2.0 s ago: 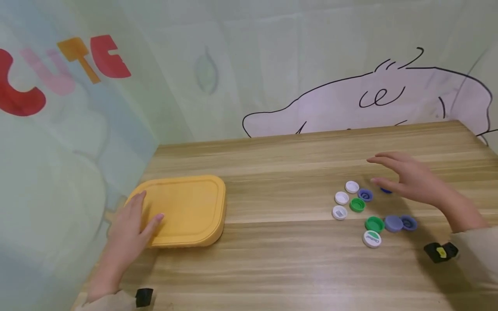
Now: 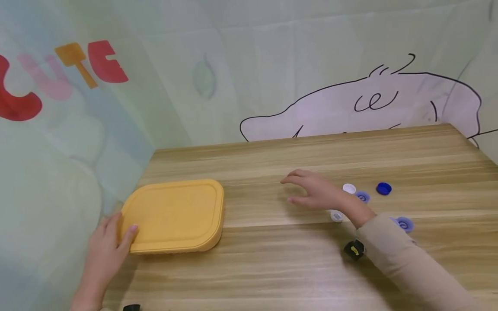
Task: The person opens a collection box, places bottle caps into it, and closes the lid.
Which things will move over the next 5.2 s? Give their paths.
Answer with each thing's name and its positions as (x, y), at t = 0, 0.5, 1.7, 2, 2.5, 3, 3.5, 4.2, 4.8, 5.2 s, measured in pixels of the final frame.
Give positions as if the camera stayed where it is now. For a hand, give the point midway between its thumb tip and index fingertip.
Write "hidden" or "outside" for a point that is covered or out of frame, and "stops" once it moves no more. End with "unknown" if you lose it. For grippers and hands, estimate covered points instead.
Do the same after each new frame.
yellow plastic box: (173, 230) (173, 230) (173, 230) (172, 229) (174, 229) (181, 228) (207, 224) (229, 222) (249, 224) (265, 226)
yellow plastic lid: (170, 216) (170, 216) (170, 216) (170, 216) (172, 215) (180, 215) (206, 210) (229, 208) (249, 209) (265, 212)
left hand: (122, 217) (120, 217) (114, 218) (116, 219) (118, 220) (128, 217) (155, 210) (176, 207) (195, 208) (209, 211)
right hand: (275, 190) (261, 193) (219, 195) (211, 201) (211, 202) (219, 202) (242, 198) (265, 195) (286, 196) (301, 197)

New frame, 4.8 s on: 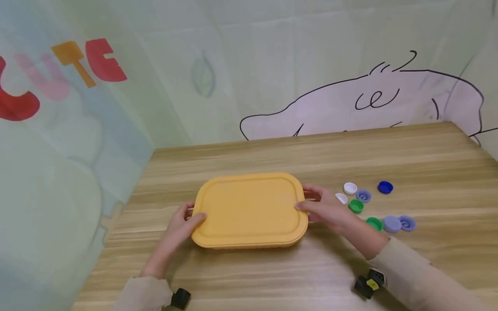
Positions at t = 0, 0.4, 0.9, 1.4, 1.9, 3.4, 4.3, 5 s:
yellow plastic box: (250, 224) (265, 226) (278, 228) (285, 232) stops
yellow plastic lid: (250, 209) (266, 212) (278, 215) (285, 220) (286, 221) (287, 213) (281, 182) (279, 158)
left hand: (195, 208) (209, 211) (220, 214) (225, 219) (225, 214) (221, 207) (217, 179) (220, 157)
right hand: (287, 195) (302, 196) (315, 199) (321, 201) (324, 206) (327, 197) (315, 170) (310, 151)

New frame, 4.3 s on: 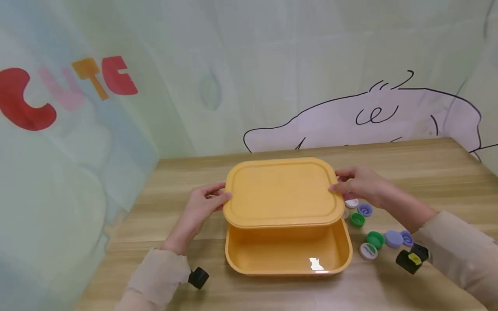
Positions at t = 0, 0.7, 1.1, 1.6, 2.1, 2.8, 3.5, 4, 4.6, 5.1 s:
yellow plastic lid: (283, 192) (281, 169) (281, 163) (282, 165) (283, 176) (284, 185) stops
left hand: (221, 188) (225, 166) (226, 161) (230, 164) (232, 176) (234, 190) (237, 193) (231, 188) (230, 210) (233, 214)
right hand: (317, 181) (311, 162) (309, 157) (308, 159) (309, 175) (310, 186) (310, 188) (314, 179) (340, 177) (376, 185)

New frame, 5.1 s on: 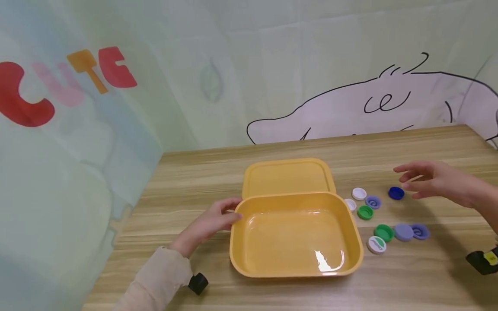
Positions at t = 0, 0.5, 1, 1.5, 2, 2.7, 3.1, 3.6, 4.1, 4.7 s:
dark blue bottle cap: (396, 193) (396, 193) (396, 193) (396, 192) (394, 190) (370, 177) (344, 173) (319, 174) (303, 177) (289, 177)
right hand: (385, 178) (393, 186) (387, 190) (380, 191) (377, 190) (354, 179) (329, 175) (306, 177) (290, 179) (276, 180)

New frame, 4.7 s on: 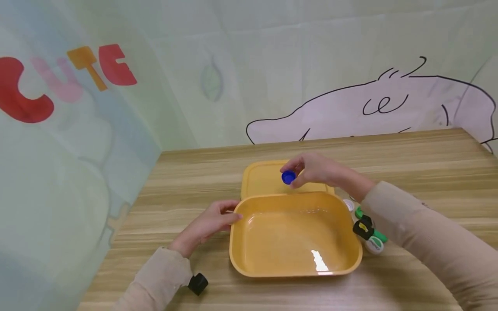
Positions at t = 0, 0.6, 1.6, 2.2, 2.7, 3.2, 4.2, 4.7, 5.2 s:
dark blue bottle cap: (289, 177) (270, 191) (254, 244) (252, 257) stops
right hand: (276, 180) (258, 193) (244, 247) (243, 259) (245, 256) (246, 249) (260, 223) (267, 216) (279, 210)

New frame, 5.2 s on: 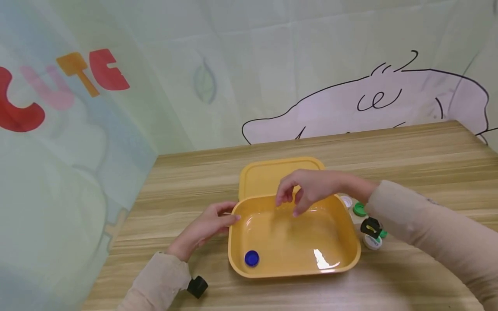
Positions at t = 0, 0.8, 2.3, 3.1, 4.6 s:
right hand: (277, 210) (297, 204) (339, 197) (373, 206) (396, 227)

